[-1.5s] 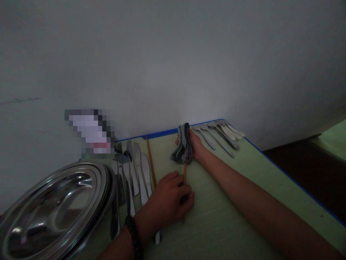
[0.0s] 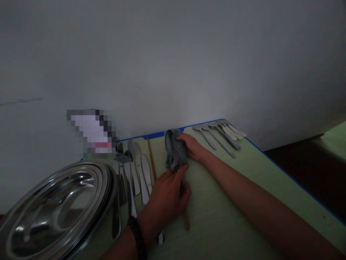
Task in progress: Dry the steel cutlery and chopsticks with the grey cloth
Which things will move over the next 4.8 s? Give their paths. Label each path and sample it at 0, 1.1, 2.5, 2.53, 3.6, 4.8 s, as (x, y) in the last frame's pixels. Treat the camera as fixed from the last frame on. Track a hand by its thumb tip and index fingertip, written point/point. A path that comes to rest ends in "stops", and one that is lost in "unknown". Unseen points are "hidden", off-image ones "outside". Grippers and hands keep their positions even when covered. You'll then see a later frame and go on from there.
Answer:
grey cloth: (175, 149) (175, 151) (177, 151) (177, 151) (177, 151) (206, 109)
wooden chopstick: (181, 181) (182, 185) (182, 184) (182, 184) (181, 183) (164, 149)
left hand: (186, 185)/(189, 167) (186, 185)/(186, 162) (186, 186)/(187, 164) (186, 186)/(187, 164) (184, 185)/(187, 165) (159, 166)/(169, 146)
right hand: (176, 139)/(174, 137) (177, 134)/(175, 136) (176, 131)/(173, 134) (176, 131)/(173, 134) (175, 133)/(173, 137) (205, 85)/(211, 88)

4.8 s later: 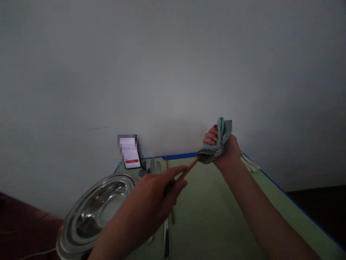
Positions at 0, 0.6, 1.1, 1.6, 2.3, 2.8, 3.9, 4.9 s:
grey cloth: (217, 143) (206, 136) (188, 146) (191, 142) (173, 154) (175, 155) (189, 139) (186, 146)
wooden chopstick: (187, 170) (175, 160) (181, 169) (176, 161) (169, 170) (170, 171) (165, 155) (151, 163)
left hand: (184, 181)/(190, 169) (161, 183)/(175, 164) (176, 219)/(180, 196) (178, 173)/(168, 181) (171, 185)/(164, 197) (172, 182)/(164, 192) (164, 160)/(166, 163) (151, 170)/(151, 176)
right hand: (216, 126)/(220, 129) (208, 122)/(209, 124) (187, 132)/(189, 136) (192, 125)/(193, 129) (175, 136)/(173, 140) (181, 138)/(177, 143) (196, 126)/(194, 129) (189, 124)/(183, 130)

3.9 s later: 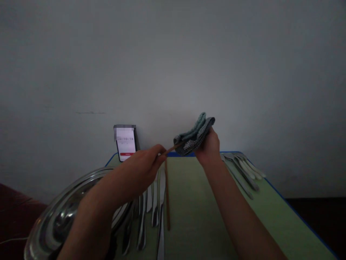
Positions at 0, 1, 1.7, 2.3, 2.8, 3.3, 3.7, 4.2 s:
grey cloth: (195, 136) (191, 144) (196, 144) (199, 163) (207, 180) (196, 168) (197, 175) (196, 167)
wooden chopstick: (167, 152) (150, 159) (129, 161) (131, 162) (125, 166) (127, 165) (127, 166) (117, 166)
left hand: (166, 157)/(167, 161) (150, 167)/(148, 174) (152, 160)/(158, 158) (151, 162)/(161, 160) (154, 164)/(159, 162) (157, 161)/(162, 160) (156, 164)/(163, 163) (152, 163)/(158, 162)
right hand: (205, 122)/(202, 125) (199, 119)/(190, 125) (203, 121)/(190, 128) (191, 147)/(186, 156) (189, 159)/(187, 162) (190, 150)/(183, 153) (189, 156)/(185, 157) (195, 145)/(187, 149)

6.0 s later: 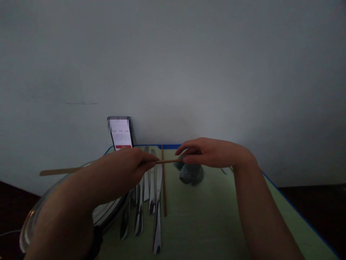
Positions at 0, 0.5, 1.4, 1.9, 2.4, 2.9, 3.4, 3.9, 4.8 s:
grey cloth: (190, 170) (194, 172) (192, 142) (184, 134) (230, 123) (198, 131) (184, 136) (215, 129) (206, 131)
wooden chopstick: (124, 165) (135, 159) (153, 147) (167, 159) (181, 164) (194, 138) (175, 150) (178, 162) (179, 166)
right hand: (186, 162)/(176, 158) (191, 162)/(178, 149) (190, 119)/(188, 130) (199, 111)/(182, 115) (235, 110)/(235, 114) (213, 112)/(207, 120) (195, 119)/(190, 123) (222, 119)/(223, 119) (216, 115)/(214, 118)

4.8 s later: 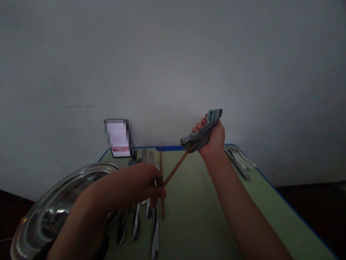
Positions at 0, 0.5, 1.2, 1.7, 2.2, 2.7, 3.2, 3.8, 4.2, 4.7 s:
grey cloth: (203, 132) (203, 133) (207, 131) (203, 132) (199, 133) (200, 132) (200, 133) (191, 137) (217, 128) (190, 161)
wooden chopstick: (176, 168) (175, 167) (179, 166) (176, 167) (174, 165) (177, 164) (178, 166) (170, 172) (167, 170) (163, 148)
left hand: (165, 193)/(156, 206) (164, 194)/(156, 207) (167, 193)/(174, 193) (164, 193)/(165, 194) (158, 189)/(160, 188) (166, 189)/(164, 191) (170, 191)/(168, 193) (161, 192)/(159, 190) (147, 191)/(148, 194) (158, 178)/(156, 180)
right hand: (212, 116)/(210, 119) (209, 116)/(209, 122) (213, 112)/(213, 116) (209, 114)/(208, 116) (210, 112)/(204, 119) (207, 113)/(206, 120) (205, 114)/(206, 117) (200, 115)/(194, 124) (224, 115)/(226, 117) (178, 146)/(178, 148)

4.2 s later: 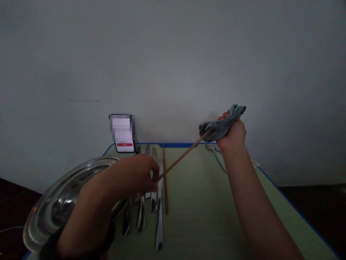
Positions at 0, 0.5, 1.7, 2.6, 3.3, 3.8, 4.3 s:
grey cloth: (223, 125) (195, 157) (192, 187) (174, 195) (206, 171) (217, 160) (211, 145)
wooden chopstick: (174, 164) (170, 143) (219, 175) (226, 176) stops
wooden chopstick: (165, 177) (165, 177) (165, 177) (165, 177) (178, 165) (183, 176) (177, 172)
left hand: (152, 185)/(153, 187) (163, 172)/(161, 175) (191, 188)/(187, 188) (161, 169)/(162, 172) (176, 171)/(169, 172) (186, 177)/(180, 177) (177, 180)/(176, 181)
right hand: (230, 113)/(232, 115) (183, 142)/(183, 144) (213, 164)/(215, 165) (187, 179)/(182, 165) (213, 162)/(204, 154) (221, 150)/(215, 147) (208, 141)/(212, 135)

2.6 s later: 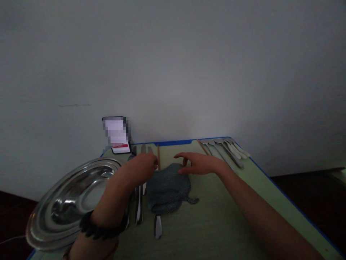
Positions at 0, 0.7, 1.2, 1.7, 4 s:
grey cloth: (169, 189) (197, 165) (206, 153) (200, 140) (181, 154)
wooden chopstick: (159, 162) (171, 161) (175, 171) (169, 167) (178, 187)
left hand: (155, 166)/(157, 169) (170, 167)/(164, 169) (180, 171)/(175, 173) (171, 175)/(171, 176) (182, 192)/(177, 203)
right hand: (180, 173)/(176, 161) (202, 156)/(195, 149) (208, 144)/(204, 141) (197, 136)/(200, 131) (181, 148)/(180, 148)

